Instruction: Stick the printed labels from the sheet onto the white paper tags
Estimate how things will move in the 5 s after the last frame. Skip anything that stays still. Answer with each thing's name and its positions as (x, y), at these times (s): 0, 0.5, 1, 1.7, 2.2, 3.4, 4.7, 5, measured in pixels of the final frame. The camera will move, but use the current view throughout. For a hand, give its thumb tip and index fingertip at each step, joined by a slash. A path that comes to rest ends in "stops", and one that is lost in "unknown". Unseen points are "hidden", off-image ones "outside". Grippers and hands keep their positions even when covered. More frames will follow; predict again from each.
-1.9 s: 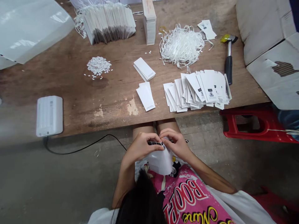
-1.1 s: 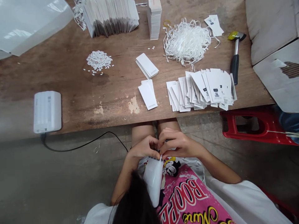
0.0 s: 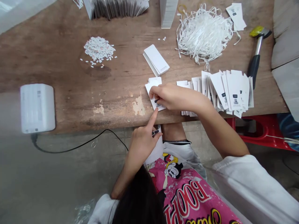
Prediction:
sheet of printed labels: (156, 148) (157, 148) (159, 148) (159, 146) (159, 147) (159, 149) (158, 155) (160, 157)
white paper tag: (155, 95) (155, 95) (155, 95) (155, 95) (155, 95) (155, 94) (238, 90) (236, 93)
small black printed label: (158, 103) (157, 102) (162, 96) (157, 103) (157, 104) hidden (237, 97) hidden
left hand: (159, 133)/(156, 108) (159, 131)/(157, 108) (160, 130)/(158, 107) (157, 131)/(151, 106) (159, 130)/(154, 107) (159, 132)/(155, 108) (156, 146)/(153, 125) (164, 139)/(164, 122)
right hand: (160, 100)/(152, 99) (161, 100)/(154, 96) (166, 94)/(162, 94) (160, 100)/(153, 99) (160, 101)/(154, 101) (162, 117)/(155, 105) (251, 113)/(250, 95) (192, 89)/(177, 80)

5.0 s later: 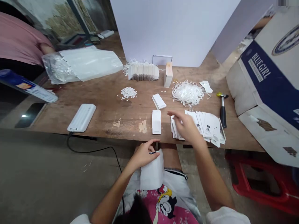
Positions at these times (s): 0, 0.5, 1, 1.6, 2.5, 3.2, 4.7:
sheet of printed labels: (152, 170) (156, 160) (161, 152) outside (167, 182) (163, 172) (156, 146)
small black printed label: hidden hidden hidden (159, 213) (164, 168) (161, 161) (157, 126)
left hand: (158, 153)/(160, 141) (161, 149)/(160, 134) (163, 155)/(161, 141) outside/(157, 205) (161, 166)/(163, 164) (159, 159)/(160, 152) (154, 147)/(155, 131)
right hand: (175, 118)/(167, 112) (149, 117)/(151, 113) (153, 123)/(148, 114) (164, 215)/(160, 207) (163, 163)/(164, 168) (162, 157)/(163, 164) (158, 124)/(157, 125)

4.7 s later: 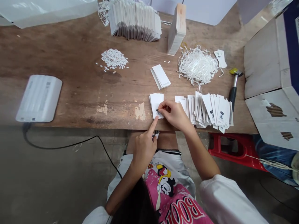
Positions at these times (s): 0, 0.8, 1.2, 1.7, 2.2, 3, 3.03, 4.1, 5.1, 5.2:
sheet of printed labels: (156, 135) (159, 136) (159, 135) (159, 136) (160, 136) (161, 158) (160, 158) (163, 164) (169, 169) (169, 169)
white paper tag: (157, 105) (157, 105) (157, 105) (157, 105) (157, 105) (155, 106) (156, 106) (223, 113) stops
small black printed label: (159, 112) (160, 109) (158, 111) (158, 111) (158, 111) hidden hidden (223, 119) stops
left hand: (154, 136)/(155, 117) (155, 136)/(158, 116) (154, 136)/(156, 115) (155, 136)/(156, 115) (155, 137)/(156, 115) (158, 150)/(141, 122) (157, 151)/(141, 123) (163, 156)/(162, 140) (166, 151)/(164, 148) (167, 150)/(164, 147)
right hand: (160, 110)/(159, 111) (162, 108)/(160, 108) (161, 109)/(159, 110) (161, 109)/(158, 110) (164, 107)/(157, 107) (158, 120)/(153, 115) (158, 120)/(153, 115) (223, 141)/(232, 134) (175, 149)/(174, 148) (177, 150)/(175, 149)

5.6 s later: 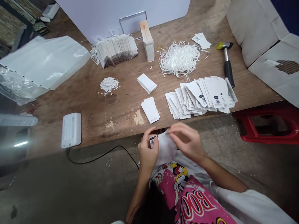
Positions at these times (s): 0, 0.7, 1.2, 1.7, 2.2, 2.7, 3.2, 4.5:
sheet of printed labels: (164, 148) (159, 140) (159, 139) (159, 137) (158, 142) (160, 143) (162, 146) (171, 158)
white paper tag: (151, 110) (151, 110) (151, 110) (151, 110) (152, 111) (152, 112) (164, 105) (204, 93)
small black printed label: (168, 131) (151, 113) (151, 114) (150, 113) (155, 112) (162, 110) (169, 107) (206, 99)
left hand: (157, 137)/(156, 129) (153, 134)/(153, 119) (153, 134)/(151, 117) (152, 134)/(152, 118) (152, 137)/(143, 122) (155, 137)/(149, 122) (158, 135)/(147, 120) (168, 138)/(166, 141)
right hand: (171, 134)/(167, 134) (151, 112)/(150, 113) (150, 112)/(149, 114) (154, 113)/(148, 109) (155, 122)/(151, 116) (156, 125)/(153, 120) (176, 112)/(170, 109) (172, 135)/(170, 136)

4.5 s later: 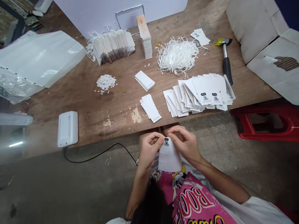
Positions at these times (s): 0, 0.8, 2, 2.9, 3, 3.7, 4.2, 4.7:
sheet of printed labels: (169, 156) (158, 140) (160, 137) (155, 139) (155, 140) (159, 151) (163, 162) (163, 155)
white paper tag: (151, 108) (151, 108) (151, 108) (151, 112) (155, 110) (205, 90) stops
small black printed label: (167, 141) (159, 116) (156, 115) (155, 114) (160, 112) (208, 95) stops
small black printed label: hidden hidden hidden hidden hidden hidden (163, 147) (161, 139)
left hand: (166, 136)/(164, 139) (154, 128)/(150, 116) (154, 128)/(150, 114) (150, 129)/(141, 119) (150, 129)/(141, 119) (160, 136)/(159, 138) (163, 143)/(161, 146) (161, 139)/(158, 142)
right hand: (170, 133)/(168, 134) (161, 115)/(160, 116) (156, 111)/(154, 114) (159, 119)/(151, 117) (164, 116)/(156, 113) (169, 144)/(162, 133) (163, 145)/(164, 147) (164, 141)/(160, 141)

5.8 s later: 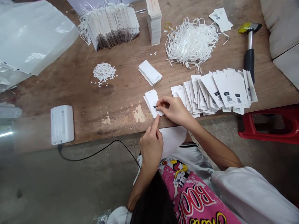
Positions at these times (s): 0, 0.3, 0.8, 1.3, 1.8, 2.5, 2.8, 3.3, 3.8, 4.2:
sheet of printed labels: (172, 139) (172, 140) (171, 140) (170, 142) (168, 145) (163, 143) (164, 145) (172, 149) (174, 158) (168, 148)
white paper tag: (155, 103) (155, 103) (155, 103) (155, 103) (154, 104) (222, 94) (232, 91) stops
small black printed label: (156, 108) (156, 108) (157, 108) hidden hidden (230, 98) (233, 99) stops
left hand: (156, 129)/(158, 116) (157, 129)/(157, 114) (156, 129)/(156, 112) (157, 130)/(153, 112) (157, 133)/(150, 120) (153, 142)/(154, 142) (155, 147)/(156, 146) (155, 164)/(162, 164) (141, 171)/(141, 147) (148, 165)/(140, 146)
right hand: (158, 108)/(156, 108) (158, 108)/(157, 108) (159, 105)/(156, 108) (160, 117)/(154, 109) (161, 116)/(155, 108) (234, 113)/(240, 104) (234, 126)/(233, 118) (187, 142)/(183, 145) (200, 177)/(191, 176) (191, 163)/(191, 163)

